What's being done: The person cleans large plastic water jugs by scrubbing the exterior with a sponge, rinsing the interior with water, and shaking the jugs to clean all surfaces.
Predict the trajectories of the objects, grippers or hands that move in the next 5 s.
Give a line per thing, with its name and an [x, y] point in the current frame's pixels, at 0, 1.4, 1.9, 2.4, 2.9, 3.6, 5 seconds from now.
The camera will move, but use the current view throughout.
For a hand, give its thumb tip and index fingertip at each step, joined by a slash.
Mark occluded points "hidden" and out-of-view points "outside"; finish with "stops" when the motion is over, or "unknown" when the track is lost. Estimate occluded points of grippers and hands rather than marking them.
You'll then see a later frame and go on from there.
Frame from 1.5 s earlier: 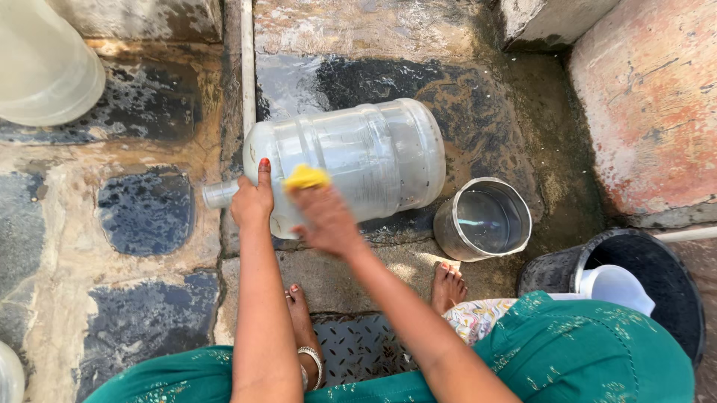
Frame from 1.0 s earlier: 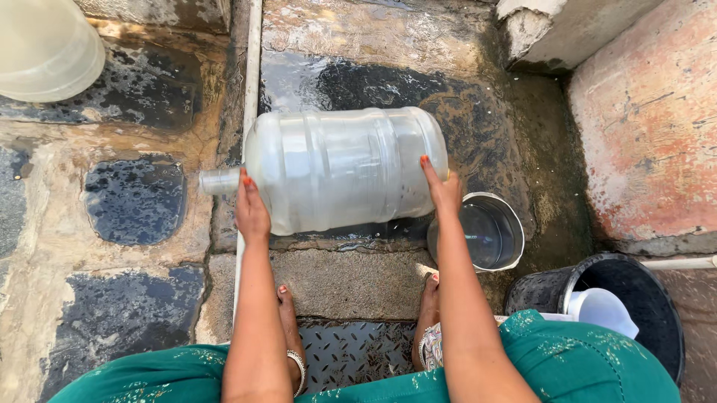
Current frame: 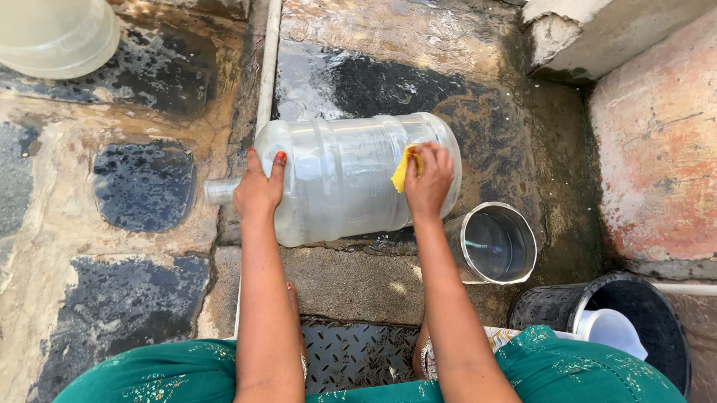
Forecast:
large clear plastic water jug: [353, 179] [354, 177] [361, 55] [350, 211] [382, 193] [351, 205] [356, 133]
yellow sponge: [404, 169] [409, 250] stops
left hand: [282, 157]/[248, 149] [199, 185]/[201, 218] [40, 16]/outside [291, 130]/[250, 93] [411, 216]/[374, 157] [334, 148]/[318, 107] [279, 156]/[226, 59]
right hand: [408, 156]/[411, 148] [476, 128]/[472, 136] [572, 131]/[495, 106] [448, 216]/[416, 205] [463, 213]/[434, 201] [436, 218]/[408, 207] [508, 151]/[474, 140]

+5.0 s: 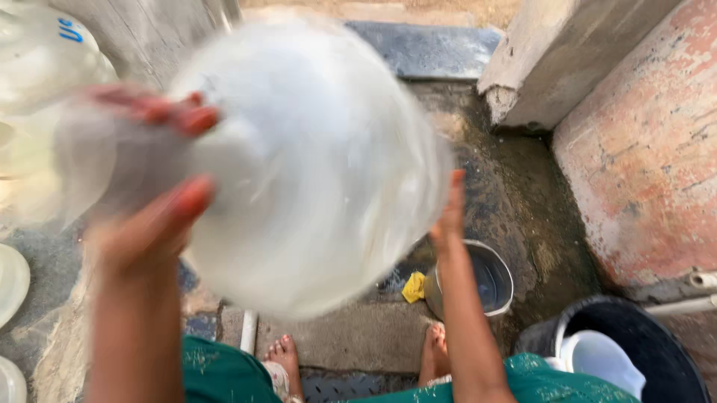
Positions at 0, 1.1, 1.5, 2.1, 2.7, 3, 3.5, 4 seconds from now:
large clear plastic water jug: [305, 168] [315, 270] [271, 78] [396, 249] [610, 149] [451, 197] [473, 129] [459, 160]
left hand: [218, 164]/[190, 120] [179, 148]/[163, 141] [53, 139]/[123, 146] [227, 191]/[235, 206] [167, 129]/[204, 133] [258, 158]/[273, 187] [197, 119]/[215, 121] [246, 128]/[267, 152]
right hand: [446, 173]/[431, 173] [407, 243]/[391, 249] outside/[639, 39] [529, 232]/[538, 256] outside [688, 217]/[648, 190] outside/[668, 167] [686, 196]/[661, 171]

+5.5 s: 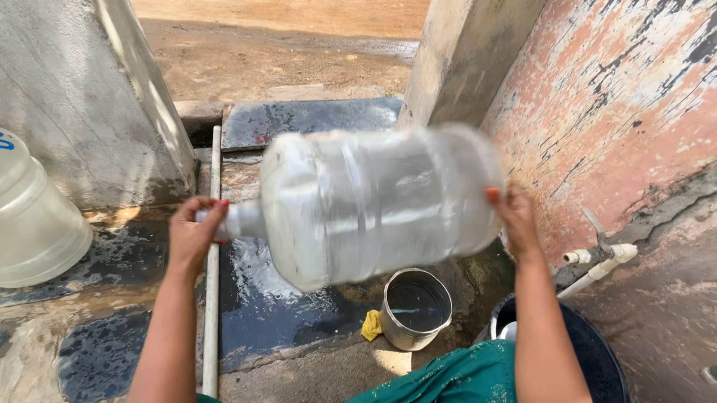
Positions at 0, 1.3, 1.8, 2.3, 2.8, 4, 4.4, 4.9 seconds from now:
large clear plastic water jug: [375, 205] [368, 155] [353, 267] [345, 134] [349, 248] [348, 281] [362, 138] [360, 231]
left hand: [225, 202]/[223, 207] [153, 192]/[146, 193] [222, 239]/[213, 273] [144, 190]/[148, 188] [207, 233]/[208, 268] [213, 241]/[212, 267] [142, 186]/[146, 181] [196, 213]/[215, 237]
right hand: [493, 194]/[486, 191] [532, 179]/[486, 162] [437, 219]/[443, 234] [534, 174]/[484, 160] [440, 204]/[447, 215] [427, 231]/[448, 250] [550, 181]/[502, 160] [478, 196]/[477, 205]

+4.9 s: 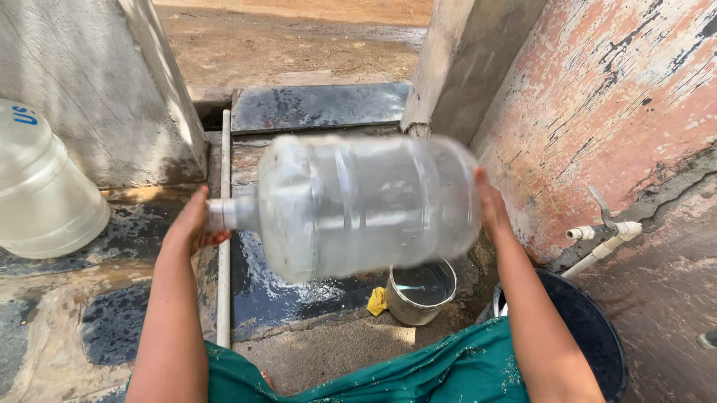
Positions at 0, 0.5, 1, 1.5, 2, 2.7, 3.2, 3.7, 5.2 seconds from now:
large clear plastic water jug: [364, 207] [354, 108] [348, 178] [343, 150] [351, 138] [345, 92] [346, 231] [364, 95] [359, 177]
left hand: [205, 189]/[224, 212] [150, 146]/[158, 132] [192, 170]/[214, 193] [174, 162]/[176, 164] [171, 157]/[188, 168] [153, 153]/[147, 148] [209, 206]/[214, 229] [157, 135]/[167, 131] [207, 175]/[214, 200]
right hand: [479, 173]/[478, 185] [531, 151]/[488, 137] [476, 154]/[461, 152] [473, 151]/[465, 138] [505, 154]/[477, 140] [541, 136]/[487, 120] [439, 181]/[436, 200] [551, 150]/[512, 123] [502, 164]/[481, 155]

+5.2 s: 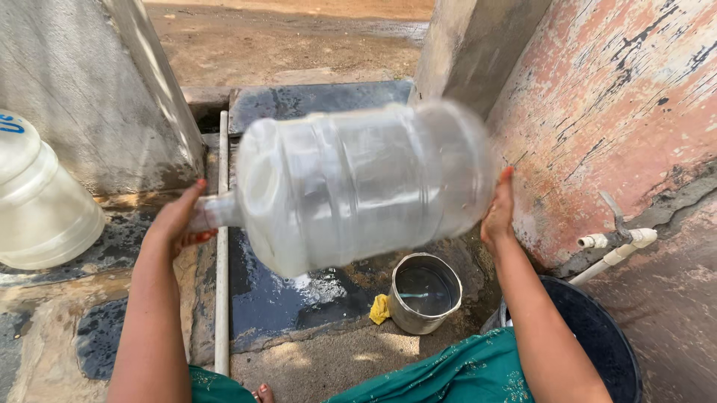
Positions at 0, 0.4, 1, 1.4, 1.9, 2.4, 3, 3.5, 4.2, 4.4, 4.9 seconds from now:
large clear plastic water jug: [361, 186] [354, 188] [344, 166] [354, 236] [387, 138] [364, 243] [373, 153] [354, 254] [364, 156] [362, 252] [380, 113]
left hand: [200, 185]/[208, 211] [175, 169]/[183, 178] [155, 180]/[175, 190] [202, 198]/[209, 214] [178, 159]/[185, 170] [222, 210]/[226, 233] [147, 161]/[163, 170] [208, 205]/[209, 233] [180, 171]/[188, 183] [223, 213]/[214, 250] [119, 158]/[134, 144]
right hand: [513, 173]/[489, 161] [479, 180]/[472, 186] [510, 180]/[488, 171] [451, 193]/[461, 208] [552, 180]/[530, 171] [451, 196]/[463, 220] [522, 178]/[507, 155] [445, 209]/[452, 222] [528, 179]/[510, 162] [456, 202]/[457, 222] [588, 173]/[533, 138]

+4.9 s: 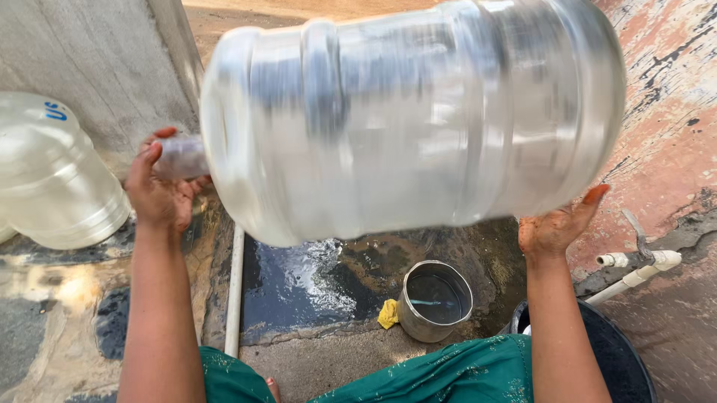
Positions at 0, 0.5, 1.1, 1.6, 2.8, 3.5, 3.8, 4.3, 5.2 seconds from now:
large clear plastic water jug: [406, 121] [374, 233] [431, 116] [378, 234] [382, 257] [395, 150] [375, 259] [435, 142] [400, 142]
left hand: [159, 149]/[173, 137] [222, 204]/[227, 239] [168, 144]/[198, 143] [237, 196]/[238, 228] [254, 215]/[241, 244] [194, 167]/[203, 167] [251, 216]/[237, 248] [172, 167]/[184, 156] [200, 171]/[198, 160]
right hand: [608, 191]/[553, 154] [493, 200]/[484, 203] [618, 184]/[565, 154] [482, 209]/[478, 232] [476, 213]/[485, 237] [565, 174]/[538, 148] [465, 224]/[468, 245] [576, 180]/[556, 149] [566, 178]/[528, 176]

